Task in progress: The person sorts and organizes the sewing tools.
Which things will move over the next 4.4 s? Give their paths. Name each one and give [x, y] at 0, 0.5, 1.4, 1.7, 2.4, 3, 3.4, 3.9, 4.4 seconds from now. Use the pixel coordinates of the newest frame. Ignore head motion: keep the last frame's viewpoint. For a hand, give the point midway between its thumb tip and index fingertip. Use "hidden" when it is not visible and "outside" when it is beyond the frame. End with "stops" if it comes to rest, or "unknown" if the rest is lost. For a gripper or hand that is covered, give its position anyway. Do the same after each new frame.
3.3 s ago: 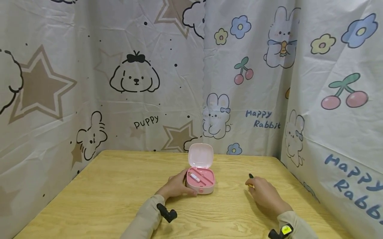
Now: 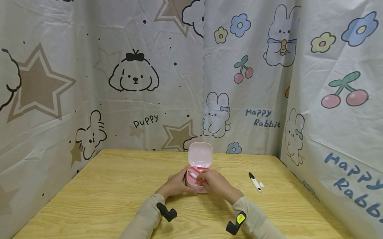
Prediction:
white thread snips with black cap: [255, 182] [255, 182] [255, 182] [252, 177] [251, 177] [249, 174] [246, 171] [238, 167] [229, 166]
right hand: [198, 180] [205, 174] [252, 176] [252, 179] [250, 177] [248, 173] [245, 171] [239, 168] [229, 167]

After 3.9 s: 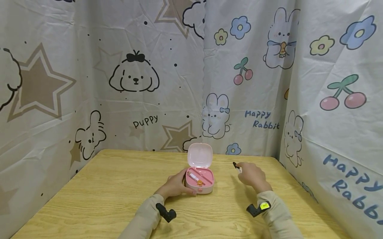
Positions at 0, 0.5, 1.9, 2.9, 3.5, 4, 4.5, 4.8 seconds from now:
white thread snips with black cap: [238, 168] [229, 167] [198, 173] [197, 173] [197, 173] [197, 173] [200, 176] [200, 176]
right hand: [238, 169] [229, 168] [198, 174] [198, 175] [198, 175] [198, 174] [215, 169] [220, 166]

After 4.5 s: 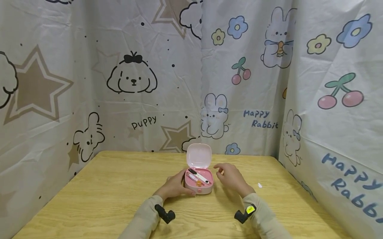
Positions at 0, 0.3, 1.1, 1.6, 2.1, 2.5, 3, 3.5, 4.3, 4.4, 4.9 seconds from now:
right hand: [214, 169] [219, 166] [237, 168] [252, 173] [257, 177] [256, 178] [253, 176] stops

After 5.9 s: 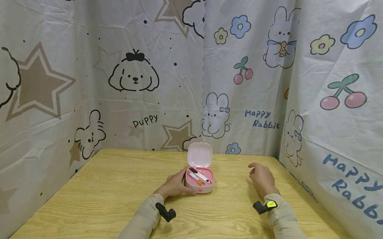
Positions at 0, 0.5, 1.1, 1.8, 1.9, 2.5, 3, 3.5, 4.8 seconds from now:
right hand: [248, 170] [241, 167] [230, 166] [211, 170] [209, 170] [204, 168] [201, 168] stops

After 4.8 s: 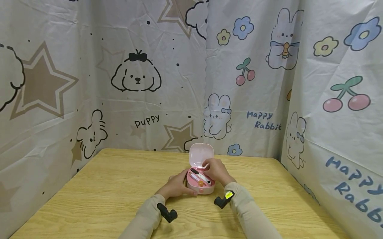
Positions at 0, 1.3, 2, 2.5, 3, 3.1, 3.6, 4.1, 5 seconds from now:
left hand: [196, 177] [193, 173] [185, 152] [188, 154] [190, 153] [190, 153] [190, 153] [190, 153] [192, 156]
right hand: [202, 169] [212, 155] [217, 153] [216, 153] [215, 151] [215, 151] [215, 151] [215, 151] [212, 155]

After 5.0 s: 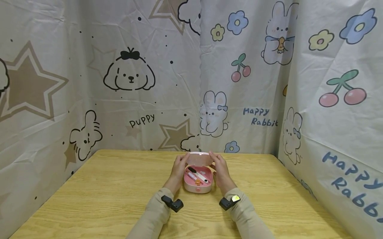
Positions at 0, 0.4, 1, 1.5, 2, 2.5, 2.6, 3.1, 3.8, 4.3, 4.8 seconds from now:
left hand: [188, 155] [190, 155] [190, 158] [190, 160] [189, 164] [189, 167] [189, 167] [189, 168] [189, 170] stops
right hand: [208, 153] [208, 155] [207, 157] [206, 159] [207, 164] [206, 167] [206, 168] [205, 170] [205, 173] stops

